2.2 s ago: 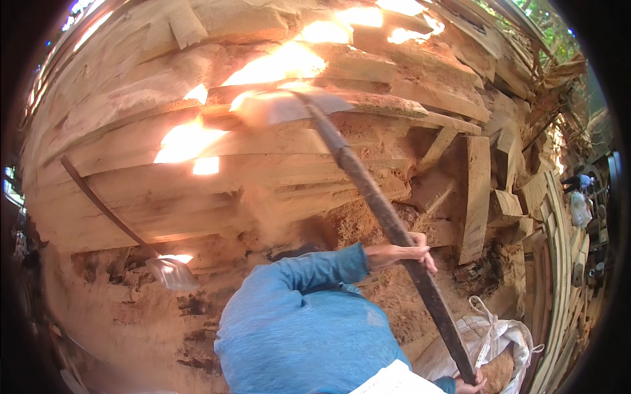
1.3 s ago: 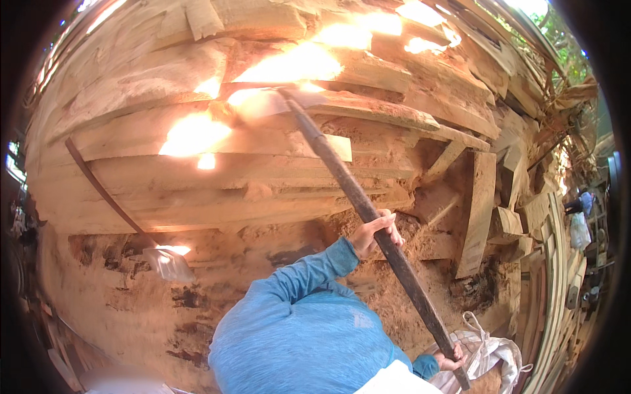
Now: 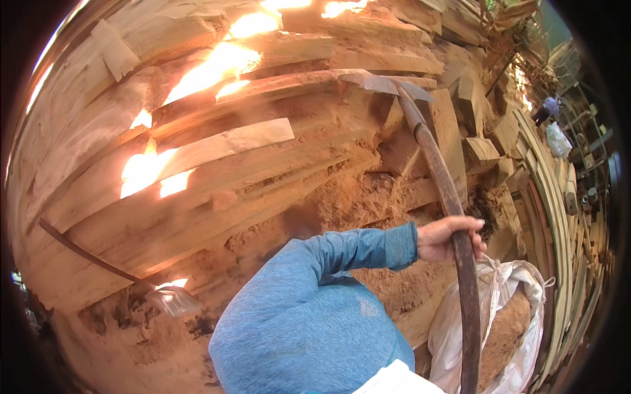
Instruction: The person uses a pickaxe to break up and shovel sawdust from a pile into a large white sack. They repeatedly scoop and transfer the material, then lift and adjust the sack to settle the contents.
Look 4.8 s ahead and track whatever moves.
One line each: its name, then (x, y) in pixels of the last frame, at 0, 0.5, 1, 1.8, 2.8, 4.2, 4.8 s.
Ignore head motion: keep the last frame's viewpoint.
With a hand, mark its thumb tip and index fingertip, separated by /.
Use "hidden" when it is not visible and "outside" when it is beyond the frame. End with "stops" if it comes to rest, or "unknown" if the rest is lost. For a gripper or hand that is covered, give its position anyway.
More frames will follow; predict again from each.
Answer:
flat shovel with a long dark wooden handle: (448, 192) (424, 169) (320, 90) (404, 137) (400, 244) (313, 222) (343, 225)
left hand: (481, 224)/(474, 233) (472, 235)/(460, 254) (259, 11)/(262, 27) (408, 100)/(409, 124) (427, 254)/(423, 269) (338, 223)/(335, 225) (369, 232)/(362, 238)
right hand: outside (498, 367)/(488, 367) (481, 250)/(469, 258) (512, 346)/(506, 345) outside (451, 297)/(448, 301) (441, 332)/(436, 335)

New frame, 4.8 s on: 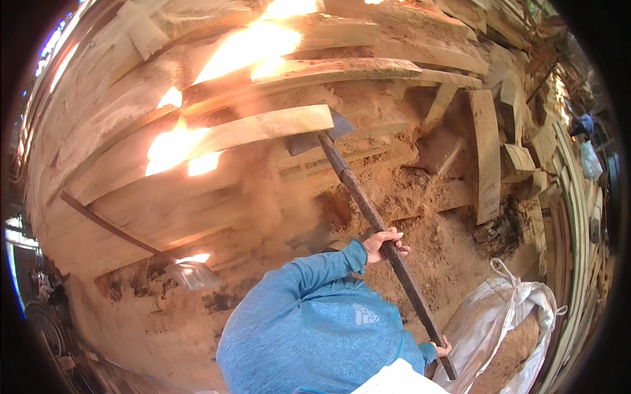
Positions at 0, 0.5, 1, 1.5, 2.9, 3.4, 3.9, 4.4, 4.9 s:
flat shovel with a long dark wooden handle: (375, 221) (425, 209) (364, 251) (314, 228) (388, 262) (369, 259) (397, 288) (336, 295) (283, 275)
left hand: (400, 233)/(392, 238) (444, 228)/(440, 232) (397, 280)/(398, 287) (321, 215)/(320, 228) (415, 296)/(412, 302) (401, 285)/(399, 290) (413, 300)/(409, 305) (339, 278)/(337, 283) (265, 256)/(269, 261)
right hand: (451, 344)/(447, 346) (440, 367)/(438, 367) (439, 368)/(437, 367) (443, 294)/(440, 297) (455, 391)/(452, 392) (465, 373)/(461, 376) outside outside (373, 299)/(373, 305)

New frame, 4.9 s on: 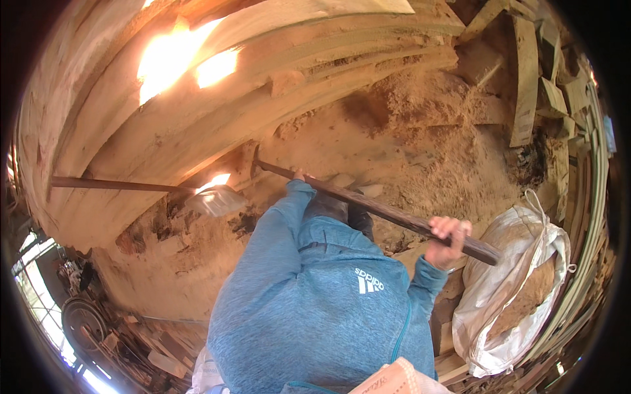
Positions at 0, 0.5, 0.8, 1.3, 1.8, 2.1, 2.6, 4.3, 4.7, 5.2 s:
flat shovel with a long dark wooden handle: (333, 191) (350, 183) (401, 196) (474, 213) (462, 218) (371, 168) (326, 142) (525, 236) (465, 185) (315, 187)
left hand: (299, 167)/(305, 172) (330, 159)/(335, 166) (391, 173)/(386, 178) (450, 159)/(449, 165) (381, 350)/(521, 177) (158, 293)/(138, 265) (171, 226)/(149, 206) (416, 154)/(417, 142) (308, 168)/(306, 156) (179, 240)/(177, 228)
right hand: (462, 228)/(458, 233) (464, 228)/(461, 237) (507, 319)/(502, 321) (520, 345)/(518, 335) (402, 179)/(439, 166) (353, 152)/(359, 136) (336, 129)/(328, 134) (542, 251)/(539, 247) (495, 186)/(487, 188) (323, 172)/(319, 176)

